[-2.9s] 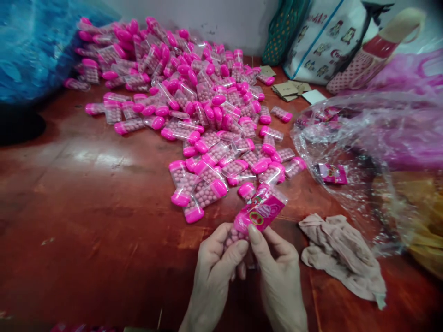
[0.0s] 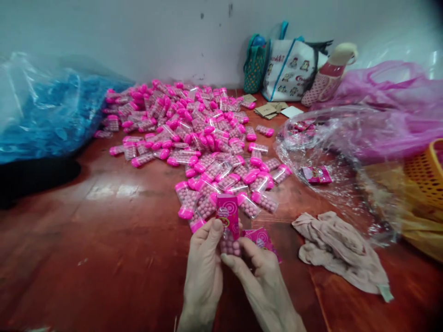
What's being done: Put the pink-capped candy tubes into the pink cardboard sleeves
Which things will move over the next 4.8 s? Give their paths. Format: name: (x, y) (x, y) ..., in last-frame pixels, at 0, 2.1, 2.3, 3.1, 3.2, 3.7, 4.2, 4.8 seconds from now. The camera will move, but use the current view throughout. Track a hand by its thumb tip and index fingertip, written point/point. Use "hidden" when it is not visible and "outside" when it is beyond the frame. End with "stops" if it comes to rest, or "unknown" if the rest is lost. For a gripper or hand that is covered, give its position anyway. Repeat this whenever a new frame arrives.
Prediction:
pink-capped candy tube: (264, 201) (264, 201) (264, 201) (264, 201) (260, 195) (260, 203) (260, 213) (260, 213)
stack of pink printed sleeves: (260, 243) (260, 243) (260, 243) (260, 243) (260, 243) (260, 243) (266, 252) (270, 259)
pink-capped candy tube: (183, 193) (183, 193) (183, 193) (183, 193) (183, 193) (192, 193) stops
pink-capped candy tube: (208, 206) (208, 206) (208, 206) (208, 206) (208, 206) (220, 206) (232, 207) (229, 207)
right hand: (225, 258)/(226, 264) (309, 231)/(308, 221) (261, 214)/(261, 214) (241, 215)/(242, 215) (256, 193)/(257, 189) (242, 180)/(247, 170) unknown

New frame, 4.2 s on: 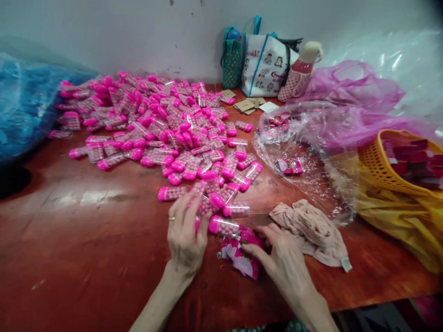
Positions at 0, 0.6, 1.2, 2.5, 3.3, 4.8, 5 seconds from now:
pink printed sleeve: hidden (249, 237) (238, 240) (227, 240) (207, 203) (191, 212) (191, 211)
stack of pink printed sleeves: (241, 248) (246, 252) (238, 260) (227, 256) stops
left hand: (209, 214)/(205, 199) (232, 254)/(234, 242) (225, 243)/(227, 229) (216, 229)/(223, 237) (201, 192)/(200, 200) (187, 209)/(183, 209) (190, 213)/(189, 216)

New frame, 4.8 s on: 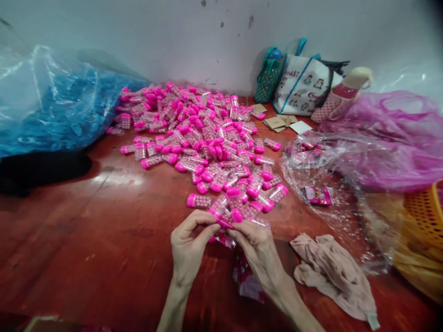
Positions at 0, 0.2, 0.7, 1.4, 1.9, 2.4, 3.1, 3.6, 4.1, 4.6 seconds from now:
pink printed sleeve: (223, 229) (222, 227) (226, 233) (222, 227) (222, 238) (205, 235) (214, 228) (226, 229) (223, 210) (230, 210)
left hand: (219, 225)/(217, 225) (222, 229)/(222, 233) (221, 218)/(221, 219) (211, 214)/(210, 215) (212, 221)/(215, 223) (200, 226)/(200, 227) (208, 220)/(208, 220) (220, 215)/(216, 215) (234, 212)/(242, 218) (241, 215)/(246, 220)
right hand: (231, 230)/(223, 234) (228, 232)/(222, 234) (240, 223)/(238, 238) (237, 230)/(235, 229) (228, 238)/(223, 234) (245, 241)/(243, 235) (246, 240)/(250, 245) (247, 242)/(246, 248) (243, 242)/(243, 234) (244, 239)/(238, 232)

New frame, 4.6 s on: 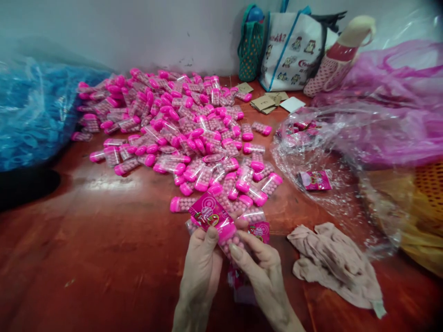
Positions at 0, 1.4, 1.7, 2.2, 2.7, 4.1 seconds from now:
pink-capped candy tube: (230, 241) (227, 243) (229, 244) (229, 239) (230, 239) (246, 252)
pink printed sleeve: (211, 217) (216, 216) (217, 213) (216, 213) (229, 214) (250, 236)
left hand: (220, 226)/(230, 227) (220, 229)/(230, 235) (225, 233)/(229, 234) (222, 229)/(226, 230) (228, 238)/(230, 234) (240, 248)/(236, 231)
right hand: (231, 248)/(225, 239) (232, 244)/(225, 241) (232, 241)/(224, 244) (229, 247)/(225, 236) (248, 242)/(241, 226) (229, 250)/(232, 250)

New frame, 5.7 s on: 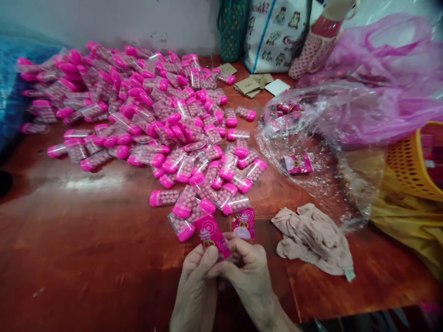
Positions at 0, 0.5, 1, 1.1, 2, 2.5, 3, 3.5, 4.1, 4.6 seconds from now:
pink printed sleeve: (243, 224) (243, 224) (243, 224) (242, 223) (243, 243) (251, 229) (253, 225) (238, 245) (227, 242) (225, 241)
right hand: (206, 264)/(214, 267) (313, 237)/(314, 222) (252, 225)/(260, 214) (247, 223)/(253, 215) (248, 248)/(244, 239) (262, 230)/(259, 242) (256, 229)/(255, 240) (239, 246)/(237, 253) (234, 246)/(239, 273) (226, 249)/(230, 266)

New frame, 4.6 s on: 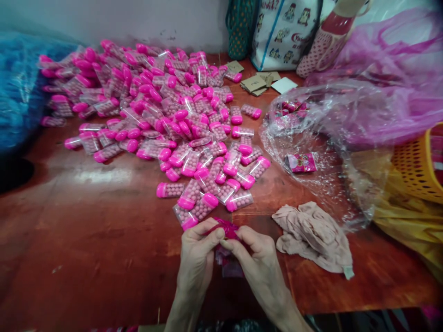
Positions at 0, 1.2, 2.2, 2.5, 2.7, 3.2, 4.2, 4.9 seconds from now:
pink-capped candy tube: (240, 201) (240, 201) (240, 201) (240, 201) (236, 201) (246, 210) (236, 228) (233, 229)
pink printed sleeve: (226, 231) (219, 234) (217, 234) (202, 229) (196, 221) (194, 216) (200, 210) (205, 206)
left hand: (226, 228)/(223, 231) (224, 235)/(217, 236) (221, 234)/(223, 235) (199, 218)/(201, 223) (190, 211)/(192, 213) (187, 207)/(184, 204) (215, 218)/(213, 210) (218, 214)/(219, 219)
right hand: (226, 239)/(230, 254) (236, 235)/(236, 260) (226, 236)/(227, 254) (240, 215)/(236, 216) (239, 206)/(236, 198) (237, 212)/(243, 213) (220, 235)/(223, 218) (220, 236)/(224, 239)

